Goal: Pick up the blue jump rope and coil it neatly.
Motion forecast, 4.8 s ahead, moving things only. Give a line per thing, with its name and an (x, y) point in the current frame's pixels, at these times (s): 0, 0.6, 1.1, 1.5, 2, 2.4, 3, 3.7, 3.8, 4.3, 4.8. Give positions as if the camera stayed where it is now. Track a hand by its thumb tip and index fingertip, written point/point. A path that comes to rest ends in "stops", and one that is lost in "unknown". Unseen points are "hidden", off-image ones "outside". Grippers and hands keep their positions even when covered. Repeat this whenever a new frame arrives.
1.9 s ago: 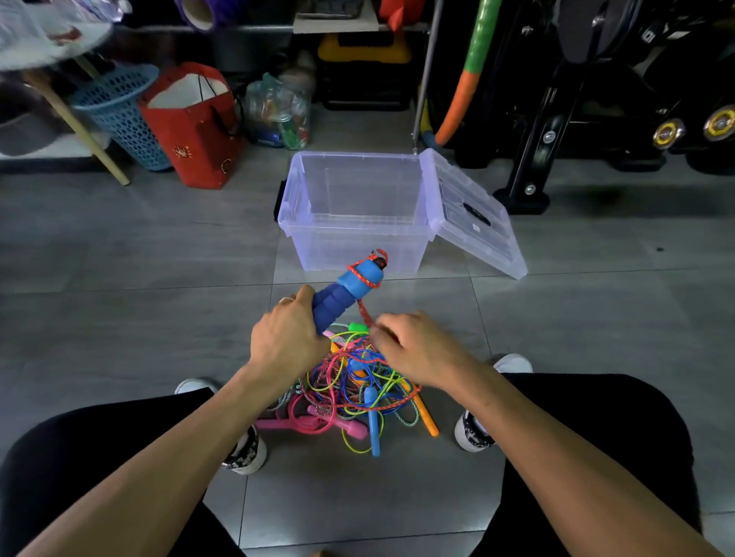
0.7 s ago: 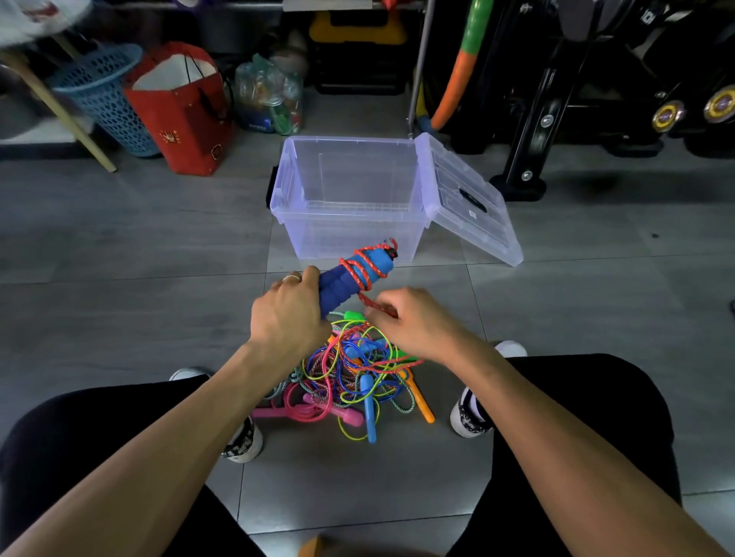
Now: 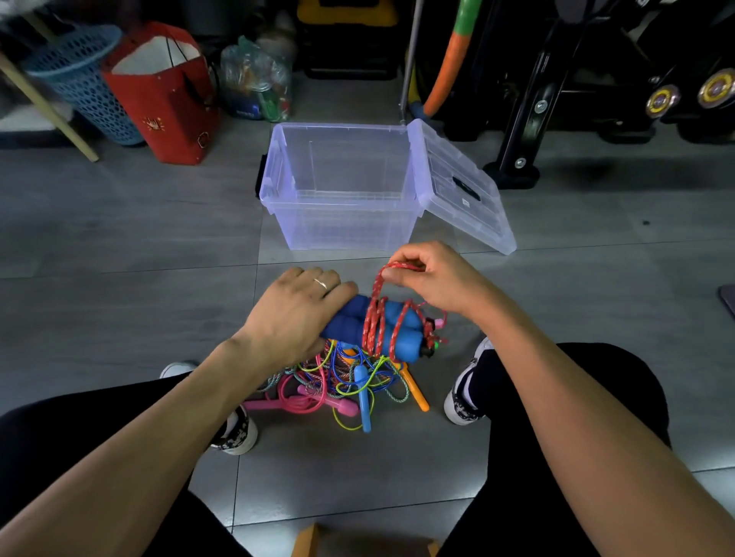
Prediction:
blue-handled jump rope with red cord: (372, 325) (342, 311) (356, 306) (331, 316) (356, 314) (315, 276) (360, 323) (349, 273) (355, 274) (351, 282) (372, 313)
left hand: (313, 332)/(343, 290) (301, 323)/(312, 296) (319, 330)/(333, 287) (299, 330)/(307, 302) (320, 337)/(339, 288) (281, 312)/(276, 280) (324, 344)/(345, 301) (353, 304)/(356, 296) (361, 308)/(359, 289) (343, 279)/(342, 244) (353, 310)/(352, 292)
right hand: (380, 275)/(384, 280) (352, 297)/(369, 307) (374, 300)/(383, 298) (338, 316)/(354, 327) (379, 307)/(392, 308) (357, 316)/(381, 331) (387, 287)/(385, 293) (396, 242)/(399, 254) (397, 241)/(400, 246) (390, 244)/(390, 244) (389, 249)/(387, 244)

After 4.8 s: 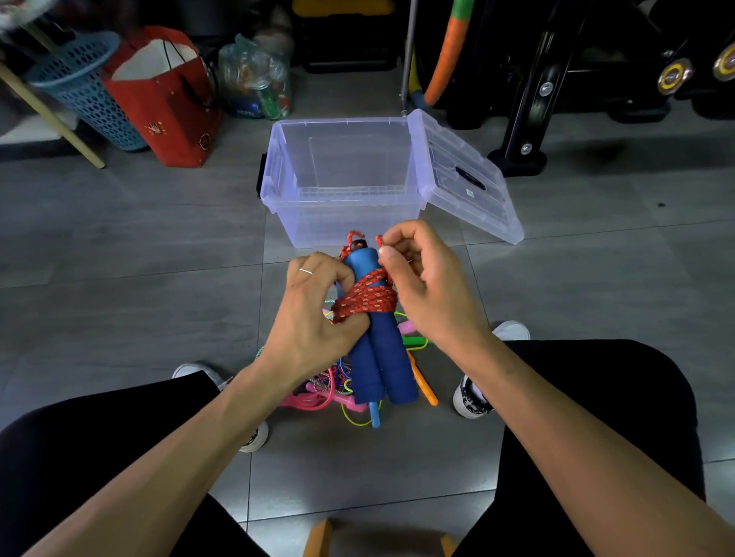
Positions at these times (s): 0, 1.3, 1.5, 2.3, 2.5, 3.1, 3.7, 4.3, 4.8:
blue-handled jump rope with red cord: (371, 312) (355, 333) (343, 332) (342, 345) (341, 351) (359, 341) (356, 333) (371, 312) (359, 302)
left hand: (352, 310)/(350, 292) (336, 323)/(334, 320) (328, 314)/(342, 298) (336, 321)/(348, 316) (340, 326)/(350, 322) (356, 298)/(351, 300) (346, 277)/(350, 279) (368, 263)/(362, 246) (360, 256)/(338, 232)
right hand: (386, 247)/(384, 242) (363, 284)/(353, 279) (364, 288)/(355, 281) (361, 307)/(358, 300) (370, 315)/(374, 316) (365, 293)/(362, 284) (371, 277)/(367, 283) (388, 244)/(371, 260) (362, 268)/(387, 242)

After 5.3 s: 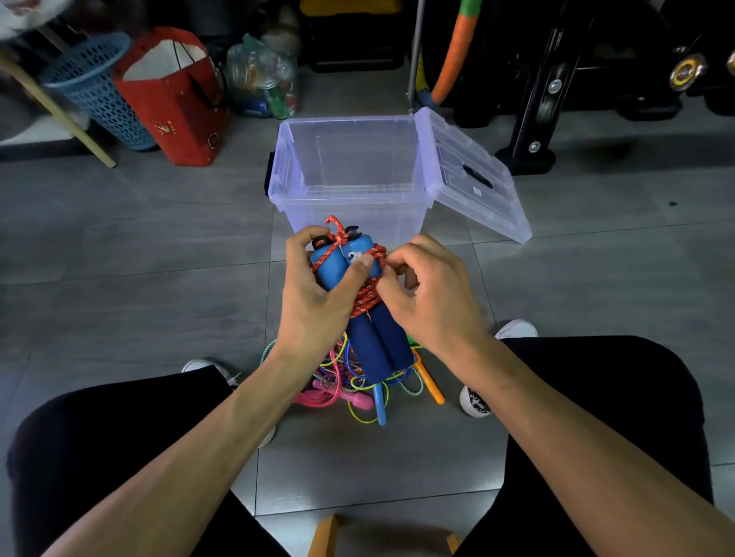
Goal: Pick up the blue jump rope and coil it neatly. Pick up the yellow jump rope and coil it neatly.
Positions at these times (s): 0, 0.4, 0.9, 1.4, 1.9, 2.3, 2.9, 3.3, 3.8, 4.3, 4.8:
blue-handled jump rope with red cord: (362, 301) (363, 297) (358, 300) (357, 290) (351, 282) (359, 269) (351, 256) (345, 261) (264, 305) (249, 289) (248, 292)
left hand: (367, 256)/(335, 231) (365, 246)/(333, 226) (357, 247)/(336, 228) (365, 249)/(336, 230) (353, 246)/(341, 229) (355, 242)/(362, 235) (358, 233)/(354, 228) (357, 269)/(350, 246) (272, 307)/(268, 310) (263, 295)/(259, 297) (289, 319)/(294, 311)
right hand: (386, 266)/(391, 274) (391, 270)/(400, 277) (382, 274)/(395, 287) (383, 260)/(389, 282) (372, 273)/(379, 247) (379, 271)/(385, 236) (387, 238)/(401, 253) (376, 251)/(383, 260) (322, 298)/(330, 300) (315, 311)/(316, 313) (345, 326)/(348, 324)

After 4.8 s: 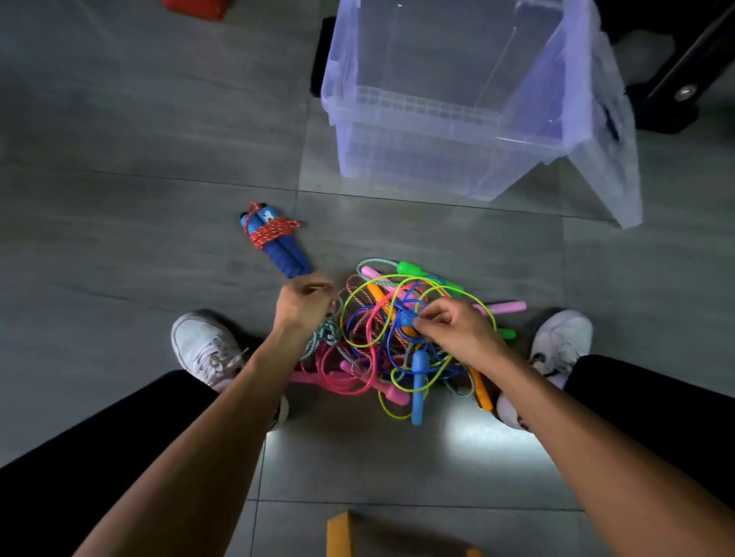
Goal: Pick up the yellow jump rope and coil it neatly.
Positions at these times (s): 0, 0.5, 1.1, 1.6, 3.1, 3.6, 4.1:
yellow jump rope with orange handles: (402, 322) (402, 322) (412, 320) (483, 335) (469, 238) (446, 212) (445, 242)
left hand: (332, 295)/(343, 288) (421, 367)/(433, 366) (445, 379)/(457, 377) (482, 384)/(504, 386) (560, 259)/(603, 198) (587, 232)/(550, 272) (571, 297)/(557, 291)
right hand: (411, 324)/(417, 323) (509, 393)/(507, 391) (487, 393)/(492, 383) (622, 384)/(613, 376) (617, 308)/(601, 317) (679, 319)/(630, 326) (579, 339)/(642, 411)

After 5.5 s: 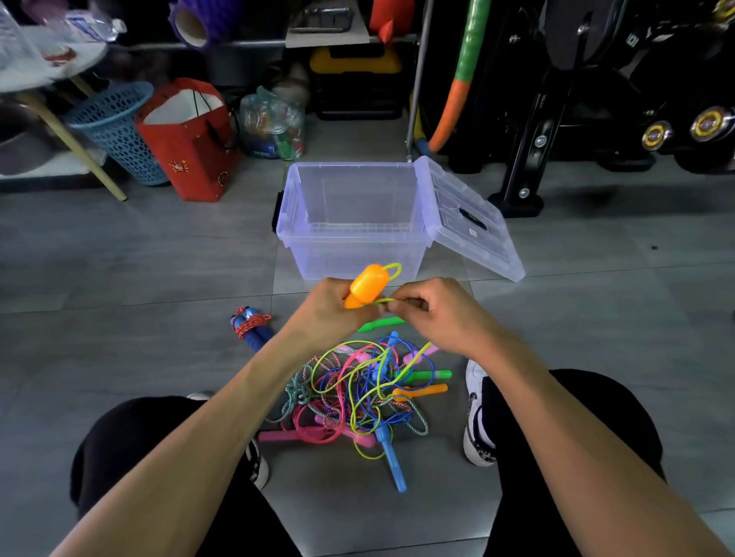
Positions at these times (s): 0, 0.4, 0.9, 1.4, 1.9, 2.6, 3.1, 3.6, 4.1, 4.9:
yellow jump rope with orange handles: (373, 299) (357, 292) (349, 279) (357, 281) (350, 280) (344, 286) (345, 292) (325, 289) (337, 282) (372, 303)
left hand: (382, 306)/(381, 308) (335, 308)/(335, 308) (342, 267)/(348, 275) (361, 292)/(356, 271) (365, 275)/(360, 280) (340, 291)/(324, 295) (365, 273)/(354, 298) (315, 296)/(308, 302) (323, 263)/(320, 267) (377, 298)/(363, 308)
right hand: (387, 303)/(399, 322) (424, 295)/(421, 310) (402, 304)/(401, 316) (390, 292)/(393, 309) (377, 296)/(384, 313) (397, 265)/(389, 278) (370, 279)/(378, 297) (384, 280)/(395, 301) (387, 303)/(407, 318) (374, 296)/(392, 314)

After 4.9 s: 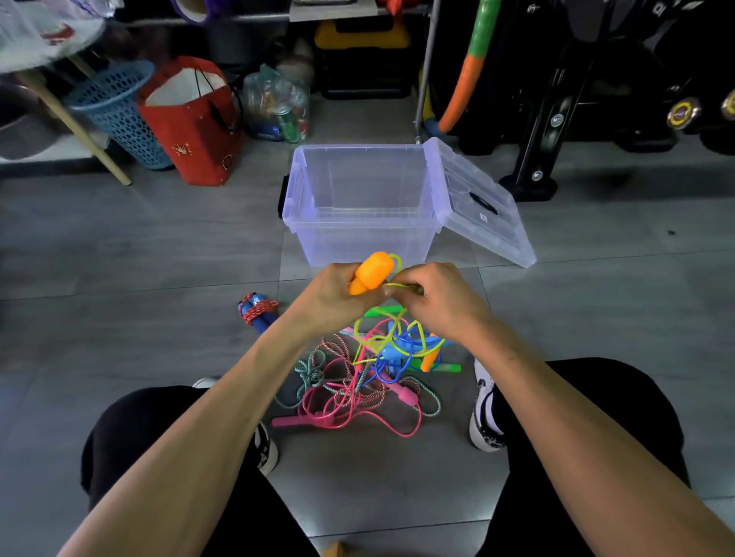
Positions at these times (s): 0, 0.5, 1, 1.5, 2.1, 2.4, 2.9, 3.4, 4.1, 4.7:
yellow jump rope with orange handles: (381, 293) (345, 279) (355, 264) (367, 281) (365, 282) (357, 288) (367, 292) (376, 303) (368, 290) (394, 313)
light blue jump rope with blue cord: (400, 350) (356, 336) (388, 317) (401, 330) (397, 337) (397, 335) (416, 333) (410, 343) (394, 335) (424, 313)
left hand: (387, 288)/(372, 298) (361, 252)/(362, 259) (334, 260)/(334, 259) (377, 256)/(356, 277) (363, 244)/(361, 250) (346, 243)/(344, 250) (344, 256)/(339, 262) (369, 268)/(359, 277) (352, 245)/(355, 253) (398, 319)/(397, 307)
right hand: (384, 285)/(402, 304) (409, 307)/(401, 300) (402, 252)/(402, 275) (387, 267)/(402, 286) (392, 310)/(396, 306) (406, 318)/(417, 327) (429, 312)/(419, 298) (451, 313)/(451, 305) (404, 320)/(395, 316) (437, 300)/(438, 281)

